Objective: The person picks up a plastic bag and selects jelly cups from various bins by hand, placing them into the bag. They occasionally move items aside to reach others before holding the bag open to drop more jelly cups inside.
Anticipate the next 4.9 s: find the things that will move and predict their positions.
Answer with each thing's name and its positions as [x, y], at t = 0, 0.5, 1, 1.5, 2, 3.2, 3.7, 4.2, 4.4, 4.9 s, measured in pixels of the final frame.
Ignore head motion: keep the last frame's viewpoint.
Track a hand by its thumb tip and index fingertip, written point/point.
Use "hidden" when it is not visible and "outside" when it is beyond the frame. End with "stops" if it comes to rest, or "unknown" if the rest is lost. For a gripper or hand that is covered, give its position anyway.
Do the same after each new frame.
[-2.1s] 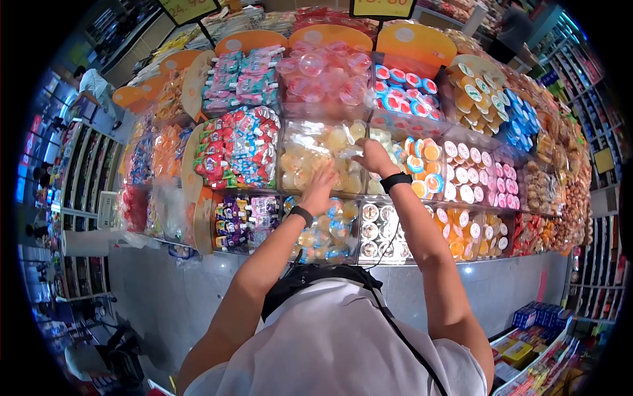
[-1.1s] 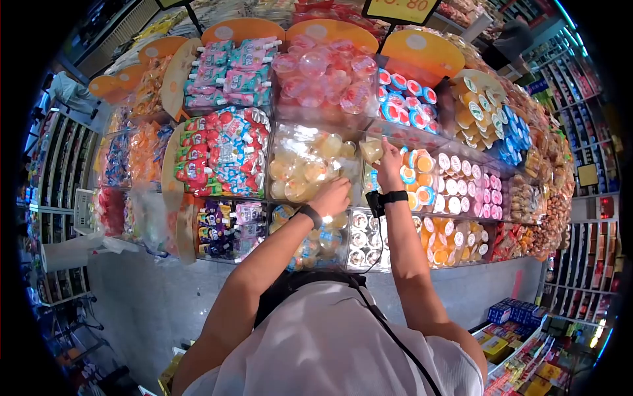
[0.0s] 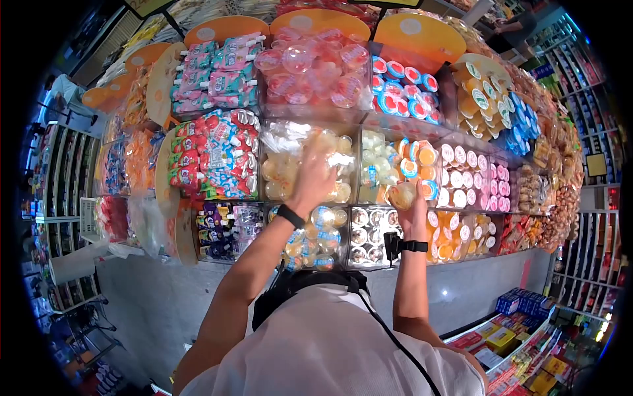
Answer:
clear plastic bag: [305, 150] [305, 150] [308, 151] [312, 144] [292, 140] [280, 137] [288, 139] [311, 149] stops
pale yellow jelly cup: [402, 195] [406, 215] [405, 216] [400, 209] [368, 170] [331, 142] [362, 137] [390, 169] [386, 175] [370, 164]
left hand: [334, 168]/[328, 144] [348, 164]/[349, 160] [346, 164]/[350, 162] [322, 154]/[325, 145] [265, 127]/[261, 123] [256, 141]/[250, 136] [272, 144]/[265, 140] [308, 145]/[292, 120] [320, 151]/[305, 126] [305, 143]/[290, 131]
right hand: [422, 179]/[404, 178] [423, 199]/[409, 197] [422, 200]/[409, 198] [416, 196]/[400, 193] [363, 179]/[373, 162] [322, 144]/[335, 129] [361, 132]/[365, 126] [396, 162]/[393, 162] [393, 168]/[390, 167] [378, 159]/[375, 161]

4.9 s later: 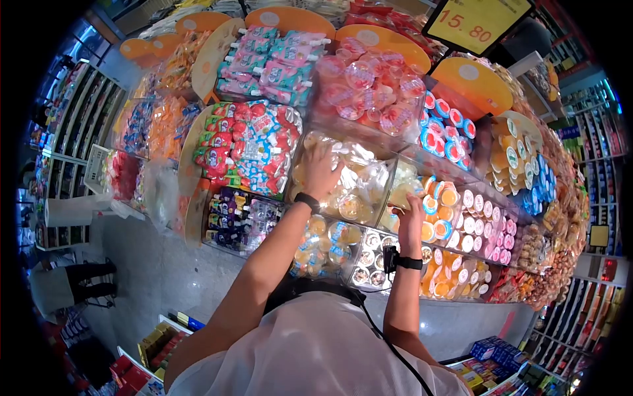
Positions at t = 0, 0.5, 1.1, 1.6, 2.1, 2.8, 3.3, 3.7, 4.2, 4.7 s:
pale yellow jelly cup: [402, 196] [400, 193] [411, 184] [420, 193] [420, 180] [418, 181] [422, 182] [407, 169] [386, 158] [376, 160]
left hand: [344, 158]/[332, 143] [378, 173]/[376, 151] [367, 197]/[367, 181] [378, 169]/[379, 164] [374, 181]/[371, 174] [365, 178]/[370, 166] [377, 174]/[379, 173] [372, 171]/[369, 151] [371, 172]/[363, 146] [366, 167]/[362, 148]
right hand: [410, 193]/[406, 194] [405, 192]/[402, 190] [405, 187]/[410, 176] [413, 196]/[421, 186] [416, 181]/[421, 173] [414, 181]/[420, 173] [417, 182]/[423, 178] [401, 174]/[412, 162] [382, 168]/[392, 148] [376, 168]/[385, 154]

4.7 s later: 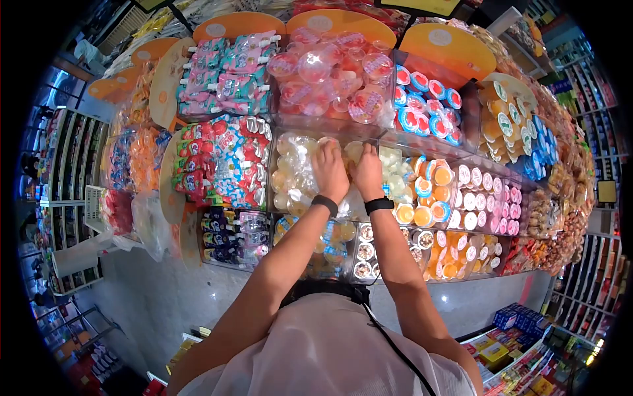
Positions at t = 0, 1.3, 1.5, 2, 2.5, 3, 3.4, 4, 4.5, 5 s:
left hand: [344, 161]/[336, 142] [297, 203]/[292, 190] [304, 229]/[301, 222] [313, 236]/[310, 222] [314, 231]/[317, 225] [314, 231]/[317, 225] [317, 232]/[326, 221] [316, 238]/[322, 222] [339, 212]/[350, 189] [332, 211]/[343, 189]
right hand: [356, 160]/[363, 144] [376, 177]/[383, 169] [373, 200]/[388, 195] [344, 204]/[376, 193] [345, 206]/[368, 189] [340, 202]/[359, 184] [337, 201]/[356, 183] [338, 199]/[356, 183] [362, 174]/[364, 164] [356, 171]/[354, 160]

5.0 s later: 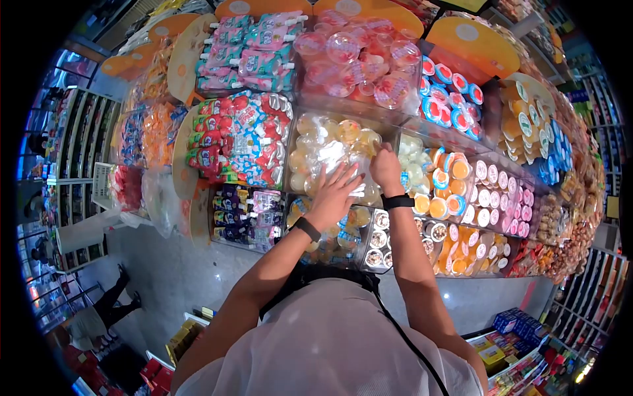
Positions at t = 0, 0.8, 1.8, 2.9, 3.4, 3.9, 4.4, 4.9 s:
pale yellow jelly cup: hidden hidden hidden hidden [368, 137] [384, 137] [391, 153] hidden
right hand: [377, 156]/[375, 145] [377, 148]/[377, 132] [373, 160]/[380, 153] [377, 152]/[379, 145] [363, 136]/[371, 124] [381, 151]/[393, 143] [383, 159]/[386, 143] [381, 158]/[384, 156]

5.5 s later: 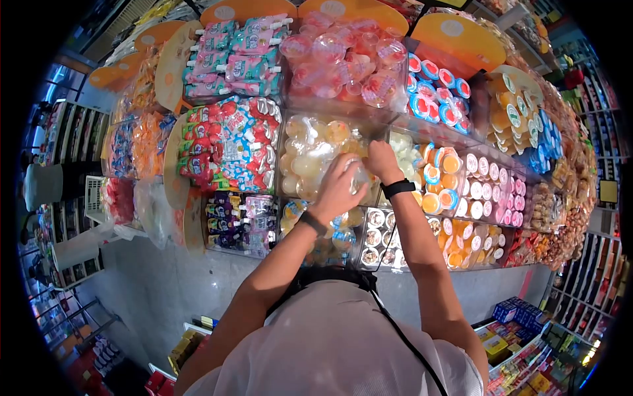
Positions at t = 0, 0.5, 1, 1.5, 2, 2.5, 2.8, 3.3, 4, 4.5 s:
yellow fruit jelly cup: hidden hidden hidden hidden [364, 150] [365, 175] stops
left hand: [363, 184]/[356, 162] [364, 184]/[360, 162] [363, 184]/[359, 162] [364, 184]/[361, 162] [352, 186]/[352, 170] [337, 177]/[340, 165] [339, 178]/[341, 163] [296, 181]/[282, 162] [307, 173]/[291, 153] [307, 172]/[293, 154]
right hand: [366, 156]/[371, 152] [364, 152]/[371, 145] [360, 138]/[363, 126] [364, 139]/[364, 130] [373, 150]/[370, 133] [365, 183]/[368, 167] [363, 185]/[367, 165] [363, 184]/[365, 165] [373, 181]/[379, 167] [368, 176]/[370, 169]

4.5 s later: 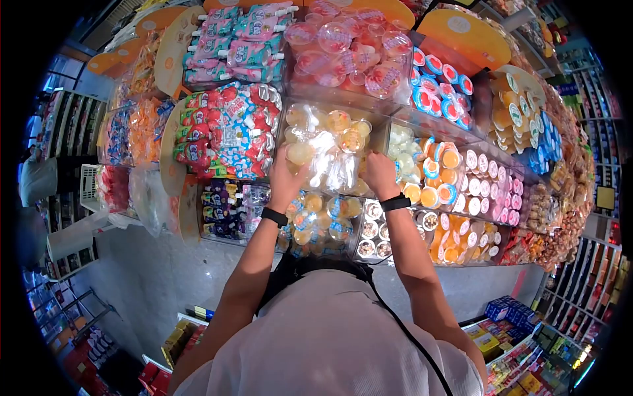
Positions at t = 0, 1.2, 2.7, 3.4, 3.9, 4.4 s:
yellow fruit jelly cup: hidden [365, 147] [382, 138] [374, 138] [374, 134] [365, 132]
left hand: [306, 161]/[293, 142] [311, 165]/[297, 148] [330, 186]/[325, 172] [347, 151]/[347, 138] [364, 122]/[370, 118] [353, 126]/[359, 119]
right hand: [368, 167]/[370, 160] [367, 161]/[371, 138] [379, 147]/[388, 120] [377, 145]/[376, 116] [381, 140]/[379, 120] [369, 143]/[372, 120]

